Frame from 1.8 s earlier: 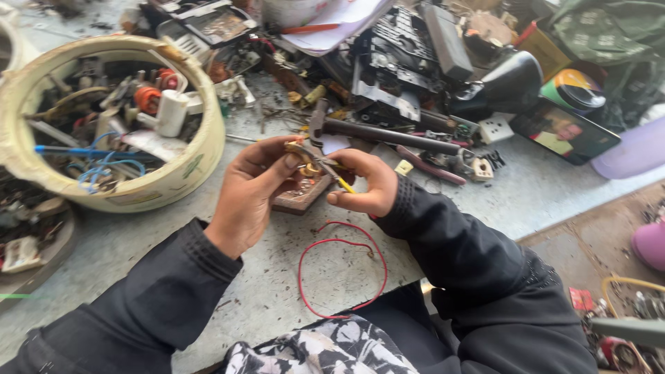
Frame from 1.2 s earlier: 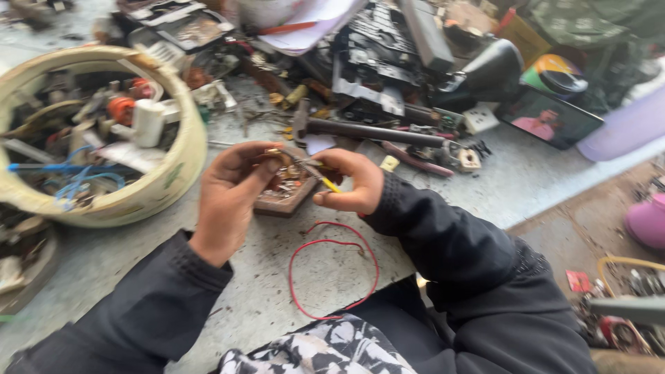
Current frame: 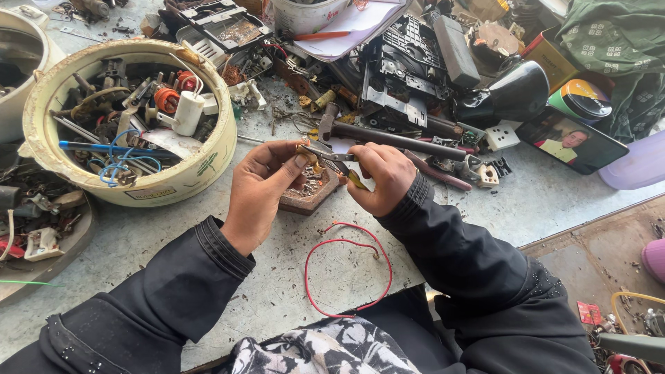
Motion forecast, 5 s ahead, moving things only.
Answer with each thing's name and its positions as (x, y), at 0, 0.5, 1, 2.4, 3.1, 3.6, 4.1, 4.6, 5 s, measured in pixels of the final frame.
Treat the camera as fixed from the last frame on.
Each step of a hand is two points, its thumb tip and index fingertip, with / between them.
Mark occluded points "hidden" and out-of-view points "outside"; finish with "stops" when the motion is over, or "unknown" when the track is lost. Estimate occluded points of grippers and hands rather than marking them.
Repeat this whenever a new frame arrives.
pliers with red and yellow handles: (341, 163) (332, 154) (323, 165) (347, 156) (344, 155) (344, 154) (347, 156) (348, 156) (353, 153)
small yellow and copper component: (308, 154) (306, 154) (299, 167) (320, 162) (316, 161) (314, 155) (317, 159) (310, 166) (321, 161)
left hand: (302, 162)/(304, 148) (298, 157)/(304, 144) (290, 168)/(294, 155) (311, 164)/(320, 149) (308, 162)/(320, 147) (307, 157)/(318, 143) (308, 158)/(320, 144) (305, 157)/(326, 150) (312, 159)/(326, 150)
right hand: (353, 182)/(353, 153) (340, 170)/(338, 140) (334, 183)/(332, 154) (348, 173)/(356, 141) (344, 172)/(357, 139) (345, 172)/(358, 144) stops

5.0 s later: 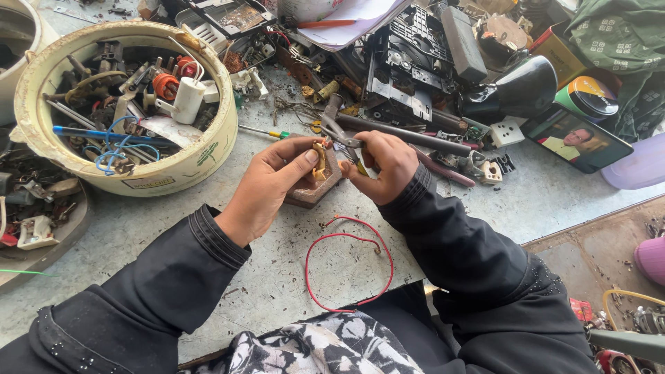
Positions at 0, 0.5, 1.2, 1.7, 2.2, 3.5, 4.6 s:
pliers with red and yellow handles: (352, 149) (351, 153) (353, 155) (347, 159) (351, 156) (347, 157) (353, 163)
small yellow and copper component: (320, 157) (314, 141) (310, 145) (308, 141) (302, 151) (325, 159) (334, 169)
left hand: (310, 155)/(324, 145) (306, 154)/(314, 136) (297, 151)/(304, 137) (297, 147)/(303, 134) (295, 148)/(306, 134) (313, 160)/(319, 146) (321, 172)/(329, 159)
right hand: (345, 169)/(356, 141) (351, 174)/(356, 144) (361, 168)/(357, 139) (354, 175)/(353, 148) stops

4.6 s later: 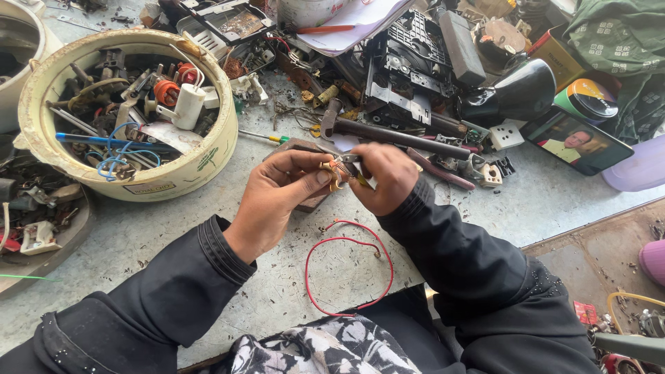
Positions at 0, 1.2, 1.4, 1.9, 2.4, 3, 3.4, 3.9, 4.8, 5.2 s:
pliers with red and yellow handles: (352, 165) (350, 163) (348, 165) (347, 171) (342, 163) (355, 160) (354, 161) (356, 159) (349, 164) (363, 144)
small yellow and copper component: (334, 172) (330, 165) (326, 165) (323, 168) (303, 168) (321, 168) (323, 169) (324, 168) (326, 170) (325, 162)
left hand: (321, 176)/(329, 162) (318, 173)/(323, 153) (318, 175)/(321, 158) (318, 178)/(318, 160) (297, 161)/(309, 151) (312, 161)/(324, 153) (314, 161)/(327, 153) (314, 161)/(326, 151) (317, 166)/(326, 155) (317, 161)/(321, 145)
right hand: (355, 175)/(357, 150) (350, 180)/(354, 153) (345, 182)/(350, 157) (345, 187)/(349, 166) (346, 182)/(354, 151) (349, 173)/(362, 148) (349, 174)/(360, 148) (345, 172)/(363, 146) (343, 180)/(352, 156) (350, 168)/(363, 136)

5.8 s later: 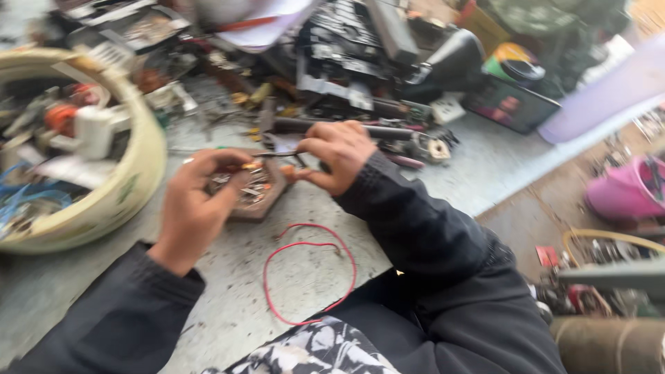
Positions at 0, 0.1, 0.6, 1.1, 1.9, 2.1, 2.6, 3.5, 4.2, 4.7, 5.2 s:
small yellow and copper component: (249, 166) (250, 167) (257, 149) (256, 148) (250, 138) (252, 142) (251, 144) (246, 151) stops
dark claw hammer: (328, 126) (328, 126) (325, 124) (327, 122) (327, 106) (312, 129) (310, 134) (317, 123) (302, 139) (317, 146) (331, 113)
left hand: (248, 178)/(248, 164) (244, 174)/(244, 163) (249, 160)/(253, 146) (246, 148)/(248, 139) (246, 143)/(244, 138) (246, 150)/(245, 146) (243, 153)/(242, 147) (243, 163)/(239, 157) stops
right hand: (296, 178)/(298, 145) (304, 186)/(299, 155) (330, 129)/(327, 112) (321, 125)/(317, 112) (337, 140)/(320, 97) (333, 146)/(308, 108) (321, 148)/(295, 114) (329, 146)/(301, 102) (315, 147)/(295, 130) (329, 167)/(300, 135) (331, 142)/(316, 100)

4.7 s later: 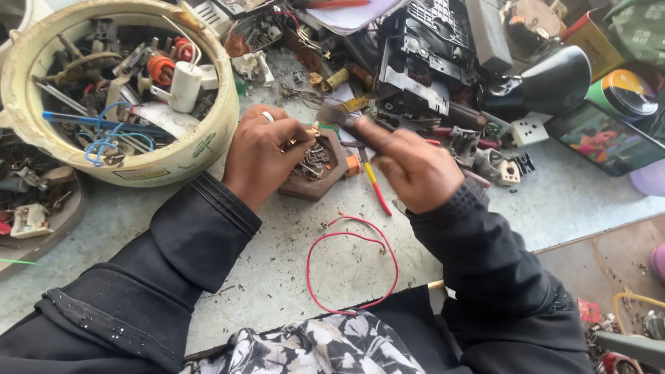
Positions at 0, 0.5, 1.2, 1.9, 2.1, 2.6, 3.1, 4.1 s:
pliers with red and yellow handles: (367, 153) (367, 153) (367, 153) (367, 153) (367, 153) (367, 153) (367, 153) (370, 139)
small yellow and copper component: (313, 132) (314, 131) (312, 114) (315, 120) (323, 125) (337, 152) (327, 157) (364, 177)
dark claw hammer: (384, 142) (413, 112) (383, 110) (374, 115) stops
left hand: (307, 145)/(304, 140) (306, 146)/(306, 140) (306, 123)/(298, 113) (306, 120)/(315, 114) (319, 134)/(323, 123) (326, 158)/(335, 143) (317, 160)/(328, 157) (358, 185)/(361, 176)
right hand: (388, 166)/(369, 128) (401, 141)/(400, 97) (381, 124)/(364, 85) (328, 138)/(332, 127) (335, 138)/(337, 119) (352, 157)/(344, 158) (381, 154)/(378, 135) (390, 163)/(383, 131)

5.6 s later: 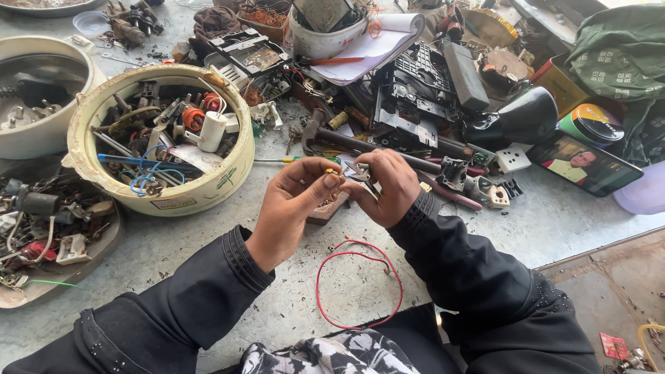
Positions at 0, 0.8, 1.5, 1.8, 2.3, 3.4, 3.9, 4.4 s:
pliers with red and yellow handles: (368, 180) (370, 181) (369, 181) (360, 181) (348, 193) (360, 195) (349, 194) (371, 174)
small yellow and copper component: (334, 183) (338, 183) (339, 182) (337, 179) (330, 171) (326, 171) (319, 167) (332, 191)
left hand: (328, 180)/(334, 170) (335, 188)/(343, 178) (336, 190)/(343, 179) (337, 188)/(334, 178) (315, 191)/(329, 177) (309, 187)/(318, 177) (309, 178)/(317, 166) (332, 184)/(335, 174)
right hand: (343, 188)/(359, 163) (357, 186)/(366, 162) (356, 190)/(366, 162) (347, 186)/(356, 179) (345, 208)/(346, 226) (337, 201)/(340, 196) (343, 212)/(343, 223) (349, 188)/(370, 163)

